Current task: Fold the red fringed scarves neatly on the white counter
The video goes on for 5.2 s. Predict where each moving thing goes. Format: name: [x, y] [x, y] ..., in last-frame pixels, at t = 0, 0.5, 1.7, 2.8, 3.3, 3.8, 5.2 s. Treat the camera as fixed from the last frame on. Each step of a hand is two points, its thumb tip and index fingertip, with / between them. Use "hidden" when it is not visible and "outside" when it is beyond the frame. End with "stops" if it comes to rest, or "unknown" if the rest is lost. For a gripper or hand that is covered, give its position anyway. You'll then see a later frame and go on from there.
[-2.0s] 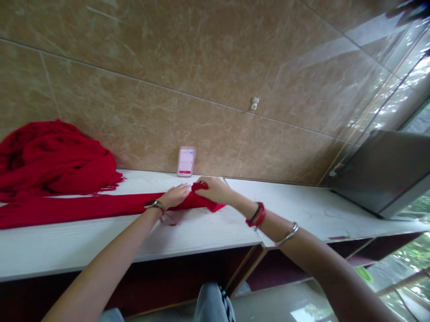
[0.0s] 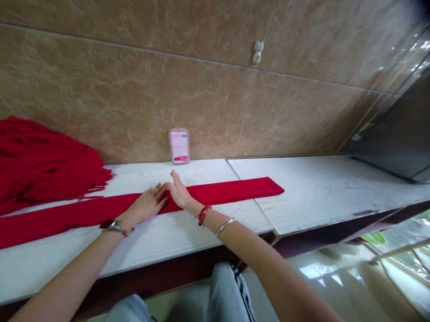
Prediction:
red fringed scarf: [128, 205] [170, 199] [148, 200] [146, 201] [150, 199] [142, 199] [130, 201]
left hand: [166, 199]/[168, 189] [166, 200]/[168, 187] [185, 199]/[194, 196] [199, 203]/[207, 200] [221, 200]/[227, 193] [227, 185]/[228, 179] [202, 191]/[203, 189]
right hand: [167, 181]/[172, 169] [238, 175]/[240, 165] [251, 191]/[242, 189] [259, 194]/[255, 190] [271, 168]/[274, 168] [261, 141]/[261, 141] [212, 180]/[212, 179]

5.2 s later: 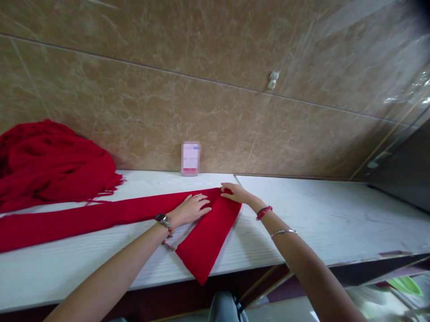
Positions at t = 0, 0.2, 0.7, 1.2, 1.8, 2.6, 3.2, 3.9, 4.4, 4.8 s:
red fringed scarf: [138, 209] [144, 208] [143, 210] [134, 212] [125, 212] [139, 210] [147, 208] [196, 202] stops
left hand: [211, 206]/[211, 204] [214, 214]/[208, 213] [211, 231]/[199, 232] [210, 228]/[205, 219] [209, 217]/[201, 202] unknown
right hand: [221, 195]/[221, 194] [220, 194]/[222, 193] [221, 193]/[221, 198] [218, 193]/[214, 185] [215, 199]/[211, 190] [170, 217]/[164, 205] [173, 211]/[166, 204] [219, 191]/[213, 190] [232, 185]/[227, 181] [227, 189]/[224, 183]

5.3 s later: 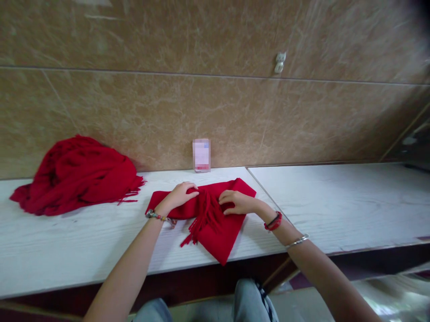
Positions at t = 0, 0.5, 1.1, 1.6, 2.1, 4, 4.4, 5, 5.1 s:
red fringed scarf: [207, 206] [207, 204] [215, 209] [213, 210] [214, 208] [206, 194] [206, 196] [203, 197] [202, 198]
left hand: [198, 193]/[199, 192] [196, 188]/[197, 188] [224, 200]/[229, 196] [225, 197]/[215, 179] [218, 192]/[217, 180] [167, 184]/[162, 177] unknown
right hand: [223, 212]/[218, 208] [232, 202]/[230, 204] [228, 191]/[225, 192] [223, 186]/[222, 185] [233, 210]/[230, 205] [229, 176]/[229, 170] [212, 186]/[207, 179] [221, 187]/[210, 182] [222, 190]/[210, 183]

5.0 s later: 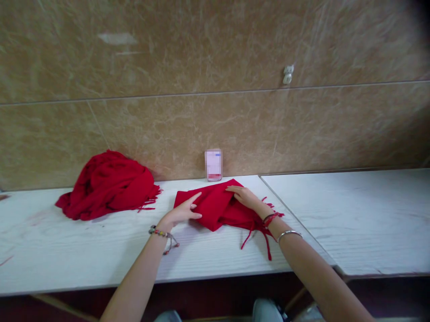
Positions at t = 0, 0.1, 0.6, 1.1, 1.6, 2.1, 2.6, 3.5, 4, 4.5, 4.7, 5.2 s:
red fringed scarf: [216, 206] [216, 207] [217, 208] [221, 204] [230, 212] [231, 212] [236, 218] [226, 207] [236, 220] [231, 219] [232, 218] [225, 210]
left hand: [204, 217]/[201, 194] [204, 216]/[202, 194] [209, 226]/[212, 198] [221, 236]/[226, 212] [223, 232]/[225, 210] [231, 194]/[231, 188] [236, 208]/[231, 189] [192, 207]/[196, 190] [224, 224]/[237, 216] [214, 230]/[234, 230] [218, 234]/[239, 230] [203, 191]/[201, 183]
right hand: [235, 196]/[223, 191] [235, 199]/[223, 192] [242, 200]/[227, 196] [237, 208]/[237, 199] [255, 222]/[250, 213] [245, 218]/[245, 210] [267, 228]/[265, 219] [259, 222]/[258, 215] [248, 201]/[243, 186] [253, 188]/[243, 183] [253, 188]/[243, 181] [225, 228]/[223, 210]

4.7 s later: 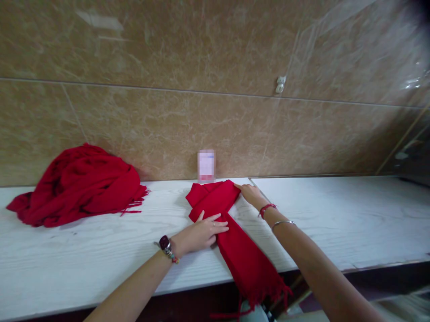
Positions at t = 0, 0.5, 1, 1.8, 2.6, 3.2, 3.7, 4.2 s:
red fringed scarf: [225, 221] [218, 213] [211, 213] [211, 215] [219, 218] [208, 220] [216, 216] [230, 216]
left hand: [212, 238]/[234, 233] [196, 193]/[193, 184] [184, 193]/[182, 189] [191, 203]/[193, 194] [210, 222]/[221, 217] [187, 223]/[208, 219] [203, 214]/[218, 215] [224, 206]/[224, 190]
right hand: [245, 190]/[235, 183] [218, 232]/[216, 213] [219, 210]/[213, 195] [231, 213]/[224, 202] [224, 189]/[224, 186] [221, 188]/[218, 179] [242, 201]/[235, 198] [248, 199]/[245, 190]

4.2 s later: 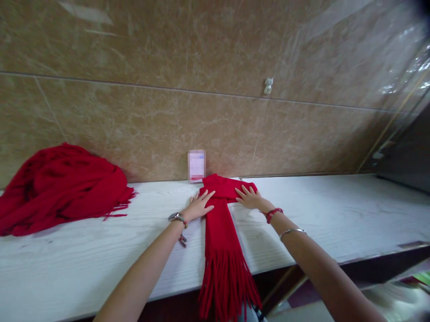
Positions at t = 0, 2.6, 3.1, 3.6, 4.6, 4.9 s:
red fringed scarf: [219, 216] [216, 204] stops
left hand: [213, 207]/[214, 191] [197, 212]/[204, 202] [187, 203]/[202, 198] [188, 206]/[202, 198] [184, 213]/[201, 204] unknown
right hand: [237, 199]/[234, 190] [220, 206]/[222, 191] [223, 210]/[222, 195] unknown

